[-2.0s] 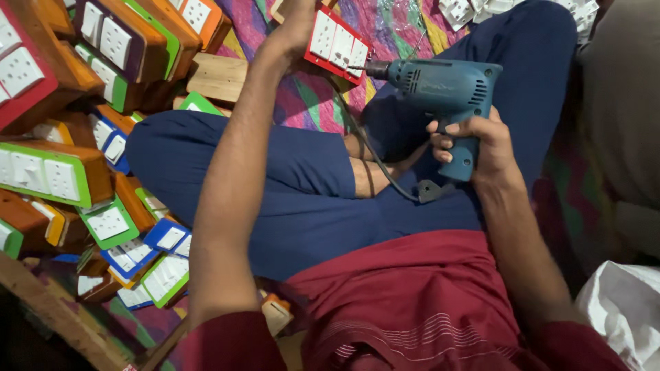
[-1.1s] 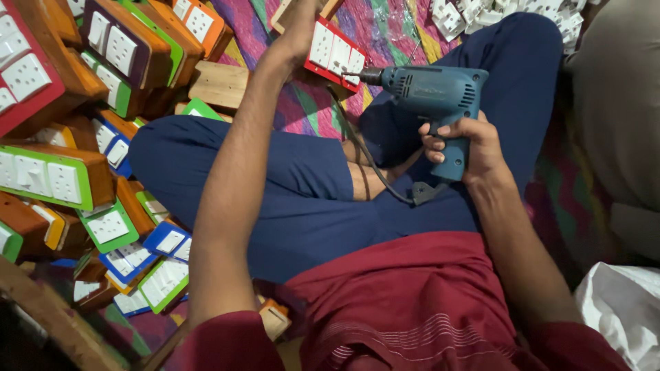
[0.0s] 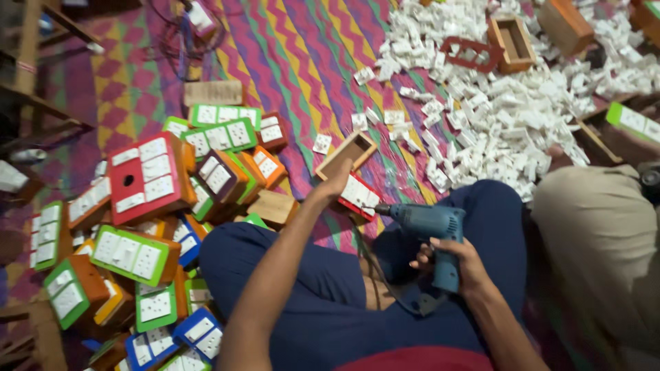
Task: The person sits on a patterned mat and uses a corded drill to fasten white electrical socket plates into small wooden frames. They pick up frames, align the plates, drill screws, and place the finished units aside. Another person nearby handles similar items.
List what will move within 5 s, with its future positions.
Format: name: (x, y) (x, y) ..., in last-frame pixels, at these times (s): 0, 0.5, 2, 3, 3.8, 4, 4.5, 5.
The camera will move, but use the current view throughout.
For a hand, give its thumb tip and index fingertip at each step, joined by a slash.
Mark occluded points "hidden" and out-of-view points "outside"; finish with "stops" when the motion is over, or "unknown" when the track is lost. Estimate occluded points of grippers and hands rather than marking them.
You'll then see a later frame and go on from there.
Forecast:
red plate with white sockets: (359, 196) (358, 194) (357, 197) (339, 221) (358, 217) stops
left hand: (351, 154)/(354, 150) (348, 148)/(347, 151) (349, 157)/(352, 160) (342, 222)/(352, 205) (366, 211)/(366, 190) stops
right hand: (436, 241)/(430, 239) (438, 236)/(430, 235) (432, 241)/(426, 242) (447, 251)/(428, 234) (442, 247)/(426, 228) stops

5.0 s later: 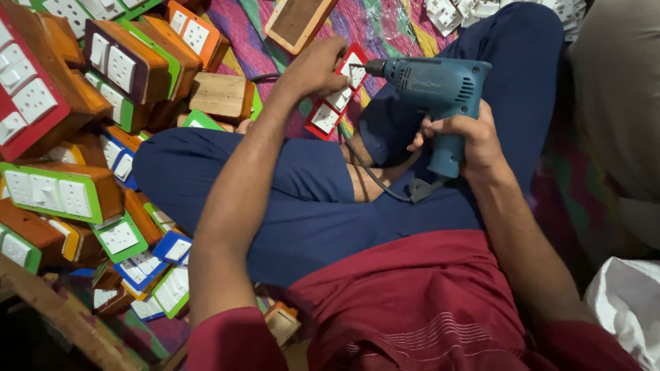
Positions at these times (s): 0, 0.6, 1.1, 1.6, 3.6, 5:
teal corded drill: (438, 83) (436, 83) (433, 84) (437, 87) (405, 74) (426, 88)
red plate with white sockets: (337, 92) (337, 92) (337, 95) (331, 90) (369, 49) (391, 119)
left hand: (346, 81)/(341, 54) (346, 83)/(334, 59) (354, 87)/(332, 57) (346, 77)/(344, 57) outside (414, 16)/(431, 68)
right hand: (442, 123)/(425, 101) (438, 119)/(420, 97) (433, 118)/(418, 104) (434, 122)/(419, 103) (408, 71)/(415, 47) (399, 96)/(415, 71)

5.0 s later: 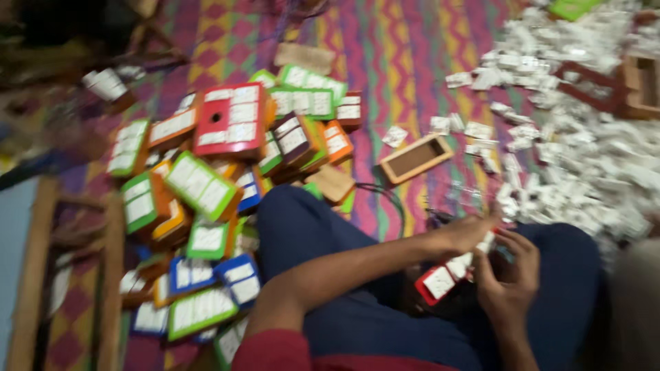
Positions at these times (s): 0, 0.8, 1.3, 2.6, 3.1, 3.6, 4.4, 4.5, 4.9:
red plate with white sockets: (458, 266) (464, 260) (455, 244) (493, 233) (461, 183) (423, 158) (396, 161) (398, 162) (404, 168)
open rectangular wooden frame: (416, 159) (416, 159) (416, 159) (416, 159) (416, 159) (416, 159) (394, 168) (394, 169) (401, 177)
left hand: (499, 204)/(498, 245) (480, 193)/(494, 232) (456, 180)/(475, 210) (493, 239)/(483, 227) (476, 207)/(449, 164) (430, 178)/(421, 137) (448, 159)/(447, 142) (450, 162)/(447, 147) (455, 170)/(449, 155)
right hand: (477, 250)/(496, 238) (475, 260)/(484, 256) (459, 272)/(465, 252) (485, 264)/(488, 260) (472, 268)/(490, 257) (492, 270)/(495, 264) (472, 251)/(471, 252) (473, 248)/(470, 251) (480, 252)/(475, 258)

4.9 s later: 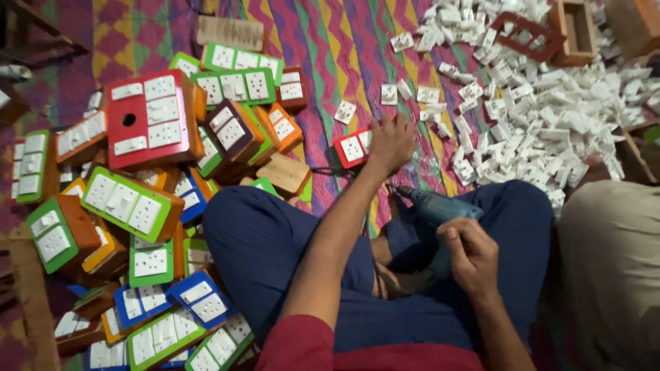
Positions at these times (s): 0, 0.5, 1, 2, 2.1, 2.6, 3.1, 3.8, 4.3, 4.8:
red plate with white sockets: (363, 145) (362, 143) (366, 139) (366, 139) (363, 138) (381, 123) (109, 179) (17, 233) hidden hidden
open rectangular wooden frame: (361, 157) (360, 154) (364, 152) (364, 152) (362, 149) (380, 138) (259, 166) (35, 219) hidden hidden
left hand: (414, 141)/(406, 126) (416, 146)/(408, 131) (413, 144)/(401, 128) (417, 139)/(409, 124) (406, 154)/(393, 127) (371, 133)/(365, 117) (116, 172)/(43, 187) (41, 239)/outside (135, 249)/(63, 296) (455, 147)/(448, 133)
right hand: (449, 228)/(444, 234) (446, 231)/(447, 233) (449, 229)/(449, 231) (445, 229)/(446, 231) (448, 229)/(449, 233) (459, 229)/(457, 230) (469, 237)/(467, 238) (460, 239)/(462, 242) (478, 239)/(482, 243) (486, 238)/(498, 232)

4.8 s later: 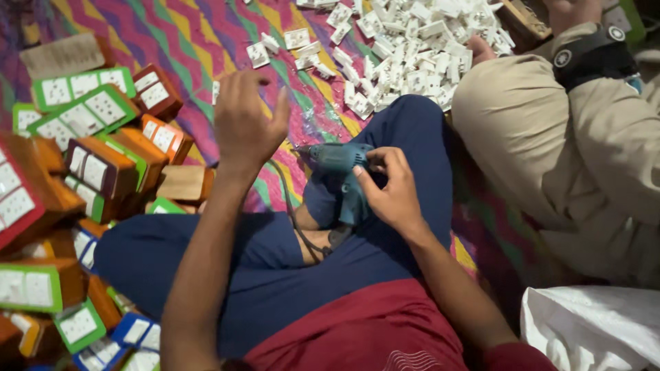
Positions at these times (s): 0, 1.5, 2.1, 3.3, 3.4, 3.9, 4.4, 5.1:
teal corded drill: (340, 162) (340, 162) (340, 162) (340, 162) (340, 162) (340, 162) (336, 171) (307, 153)
left hand: (281, 94)/(264, 84) (387, 136)/(376, 129) (381, 138)/(370, 131) (367, 153)/(359, 146) (367, 152)/(359, 144) (373, 136)/(365, 131) (327, 144)/(322, 151) (290, 113)/(268, 97)
right hand: (357, 170)/(368, 158) (438, 146)/(478, 120) (439, 138)/(506, 110) (331, 87)/(333, 87) (332, 82)/(332, 86) (380, 66)/(368, 67) (361, 76)/(357, 83) (312, 183)/(300, 150)

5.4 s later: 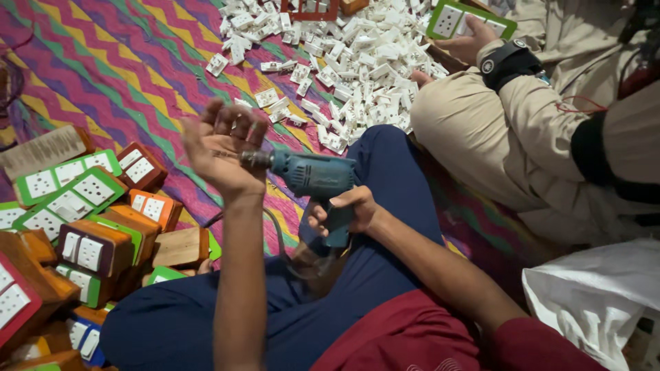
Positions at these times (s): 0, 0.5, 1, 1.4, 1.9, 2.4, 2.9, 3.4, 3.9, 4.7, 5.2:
teal corded drill: (315, 175) (315, 179) (321, 187) (310, 195) (323, 181) (309, 198) (306, 214) (321, 213) (329, 188) (331, 181) (361, 156)
left hand: (182, 121)/(215, 110) (183, 129)/(228, 152) (195, 114)/(230, 148) (211, 106)/(237, 139) (214, 120)/(241, 146) (240, 109)/(248, 139) (244, 103)/(252, 142) (237, 102)/(251, 143) (222, 104)/(246, 135) (230, 104)/(255, 130) (248, 106)/(280, 93)
right hand: (336, 202)/(305, 192) (332, 207)/(301, 199) (320, 219)/(308, 185) (325, 224)/(313, 175) (348, 198)/(306, 195) (317, 231)/(310, 189) (318, 245)/(316, 186) (314, 244)/(308, 191) (328, 238)/(310, 200) (335, 226)/(316, 191) (392, 189)/(337, 180)

